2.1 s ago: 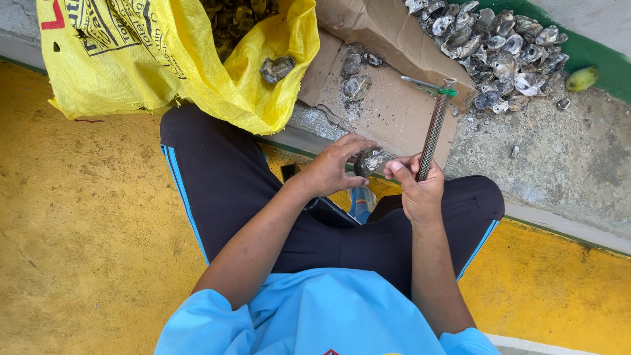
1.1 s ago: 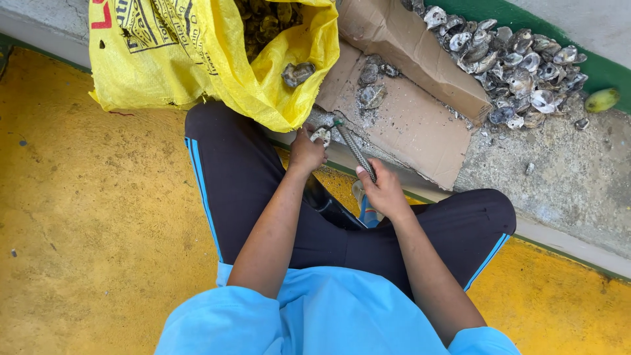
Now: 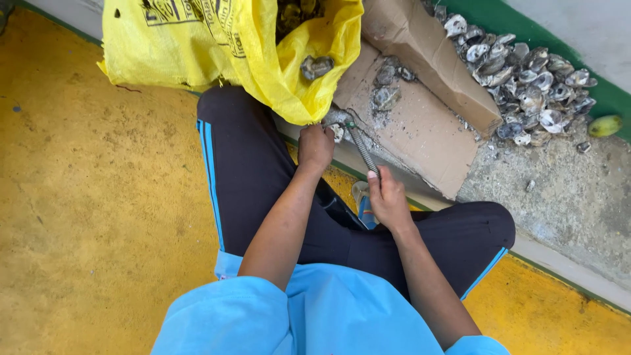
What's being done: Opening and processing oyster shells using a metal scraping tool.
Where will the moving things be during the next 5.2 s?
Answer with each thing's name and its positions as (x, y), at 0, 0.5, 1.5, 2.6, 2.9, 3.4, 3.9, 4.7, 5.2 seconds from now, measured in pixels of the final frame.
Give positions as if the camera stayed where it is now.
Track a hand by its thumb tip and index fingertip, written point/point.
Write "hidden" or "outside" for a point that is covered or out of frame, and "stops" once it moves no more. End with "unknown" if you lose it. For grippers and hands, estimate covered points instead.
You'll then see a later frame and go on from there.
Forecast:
metal rod hammer with green-tied nail: (363, 151) (393, 139) (361, 155) (362, 155) (360, 158) (369, 161) (395, 151) (396, 152) (385, 145)
right hand: (371, 173)/(373, 169) (389, 167)/(389, 161) (368, 177)/(373, 172) (370, 176)/(373, 173) (366, 180)/(368, 175) (369, 181)/(374, 184) (386, 176)/(387, 170) (386, 179)/(385, 174) (384, 172)/(383, 169)

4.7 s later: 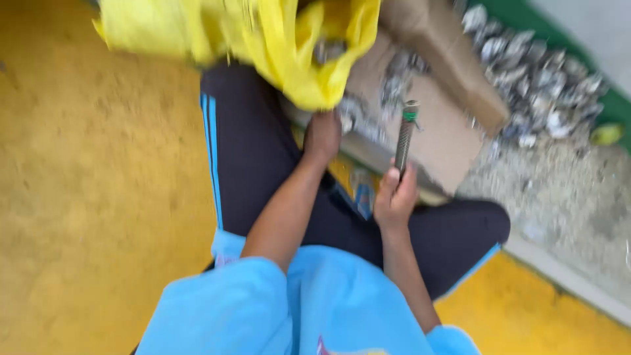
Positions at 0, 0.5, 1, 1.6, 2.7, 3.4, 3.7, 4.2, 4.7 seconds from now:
metal rod hammer with green-tied nail: (404, 141) (395, 134) (367, 144) (377, 138) (595, 238) (592, 198) (405, 142) (376, 139) (366, 143)
round grey and white oyster shell: (345, 121) (347, 120) (345, 119) (340, 121) (331, 116) (339, 125) stops
left hand: (335, 115)/(334, 115) (337, 110)/(334, 108) (339, 109)/(336, 110) (337, 123)/(331, 109) (330, 119)/(322, 104) (338, 122)/(331, 120) stops
right hand: (392, 169)/(390, 163) (392, 162)/(390, 158) (371, 164)/(374, 165) (381, 160)/(378, 166) (566, 246)/(575, 245) (557, 208)/(549, 214) (407, 166)/(401, 168) (382, 162)/(373, 165) (384, 164)/(372, 168)

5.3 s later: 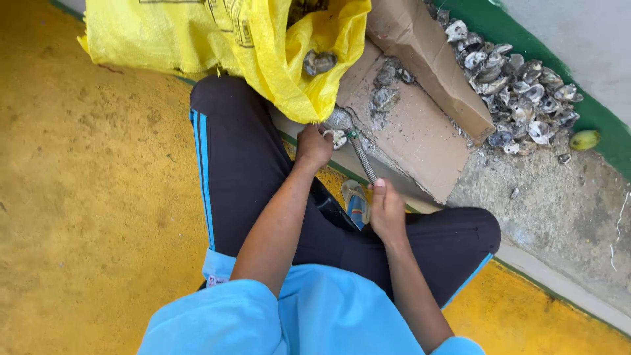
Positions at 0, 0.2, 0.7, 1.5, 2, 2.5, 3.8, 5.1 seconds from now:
metal rod hammer with green-tied nail: (363, 161) (395, 153) (377, 164) (373, 163) (367, 167) (363, 162) hidden (410, 155)
round grey and white oyster shell: (335, 138) (337, 132) (337, 145) (339, 140) (342, 138) (341, 129) (341, 131) (346, 123)
left hand: (332, 131)/(325, 131) (332, 133)/(325, 131) (331, 135)/(325, 127) (334, 131)/(327, 116) (338, 128)/(330, 119) (339, 129)/(329, 119) (337, 140)/(333, 130) (337, 129)/(333, 119)
right hand: (380, 182)/(372, 188) (403, 183)/(390, 183) (387, 190)/(380, 193) (386, 189)/(379, 190) (379, 190)/(374, 191) (373, 187)/(371, 191) (375, 187)/(371, 196) (406, 186)/(392, 183)

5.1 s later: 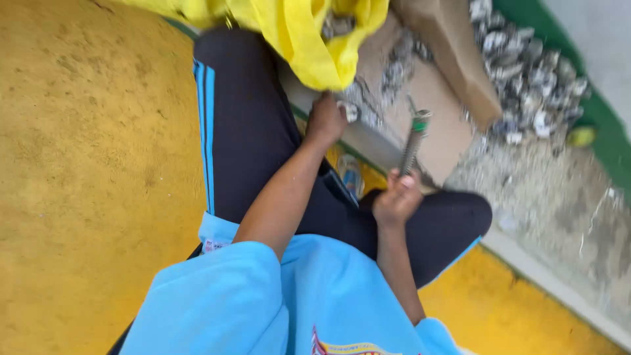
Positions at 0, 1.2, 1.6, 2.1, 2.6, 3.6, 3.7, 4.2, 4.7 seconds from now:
metal rod hammer with green-tied nail: (413, 146) (384, 148) (381, 145) (368, 136) (364, 135) (395, 131) (357, 140) stops
round grey and white oyster shell: (348, 111) (343, 122) (344, 114) (340, 117) (335, 117) (338, 109) (336, 119) (336, 110) (338, 116)
left hand: (340, 118)/(335, 107) (338, 127)/(338, 111) (342, 129)/(342, 111) (340, 132)/(327, 105) (339, 133)/(322, 116) (338, 133)/(328, 117) (339, 128)/(325, 110) (336, 124)/(325, 110) (336, 129)/(325, 115)
right hand: (409, 176)/(394, 172) (383, 169)/(379, 182) (382, 168)/(376, 179) (375, 158)/(377, 157) (369, 157)/(372, 154) (387, 158)/(385, 153) (362, 162)/(361, 160) (364, 158)/(367, 160) (366, 160)/(355, 164)

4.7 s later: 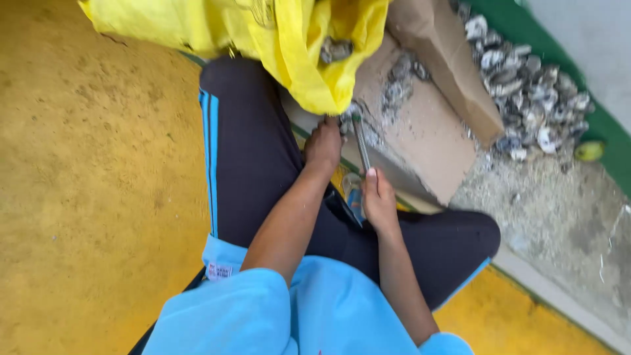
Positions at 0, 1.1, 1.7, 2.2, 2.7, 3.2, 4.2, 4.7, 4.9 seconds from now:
metal rod hammer with green-tied nail: (362, 146) (363, 150) (390, 146) (469, 173) (478, 182) (474, 176) (456, 172) (381, 158) (377, 156)
round grey and white oyster shell: (343, 126) (343, 129) (341, 127) (376, 134) (505, 88) hidden hidden hidden hidden
small grey and white oyster shell: (395, 94) (395, 94) (395, 94) (395, 94) (395, 94) (400, 92) (378, 118) (339, 126) (342, 127)
left hand: (342, 139)/(330, 125) (341, 142)/(329, 127) (331, 137)/(325, 126) (370, 120)/(396, 146) (473, 120)/(462, 117) (403, 112)/(405, 85) (376, 126)/(375, 124) (339, 131)/(335, 132) (340, 130)/(335, 124)
right hand: (371, 171)/(360, 174) (372, 173)/(373, 172) (397, 174)/(389, 176) (470, 200)/(452, 198) (479, 202)/(462, 199) (474, 198)/(457, 196) (452, 196)/(438, 196) (388, 182)/(387, 178) (383, 181)/(382, 178)

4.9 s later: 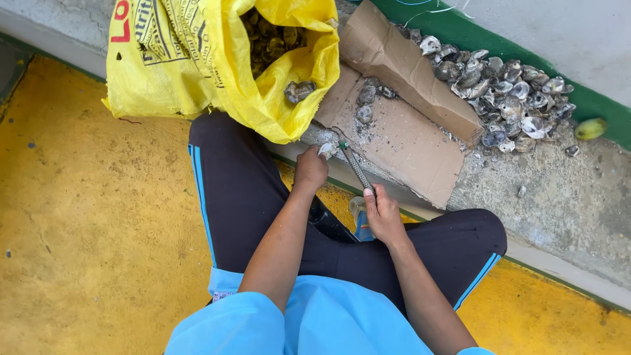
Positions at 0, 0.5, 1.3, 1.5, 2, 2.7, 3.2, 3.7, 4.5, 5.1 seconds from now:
metal rod hammer with green-tied nail: (357, 170) (356, 167) (373, 169) (373, 160) (362, 163) (348, 170) (349, 175) (377, 159) (471, 144) (389, 154)
left hand: (324, 154)/(320, 149) (323, 154)/(319, 154) (326, 152)/(323, 153) (327, 154)/(323, 154) (325, 158)/(322, 155) (323, 158)/(320, 157) (326, 156)/(324, 158) (331, 158)/(326, 161) (329, 159)/(324, 161) (327, 155)/(329, 150)
right hand: (366, 191)/(367, 189) (364, 191)/(368, 188) (375, 192)/(374, 189) (378, 187)/(376, 186) (370, 186)/(370, 187) (357, 190)/(359, 198) (357, 191)/(363, 195) (382, 183)/(372, 187) (441, 166)/(444, 154) (381, 175)/(380, 174)

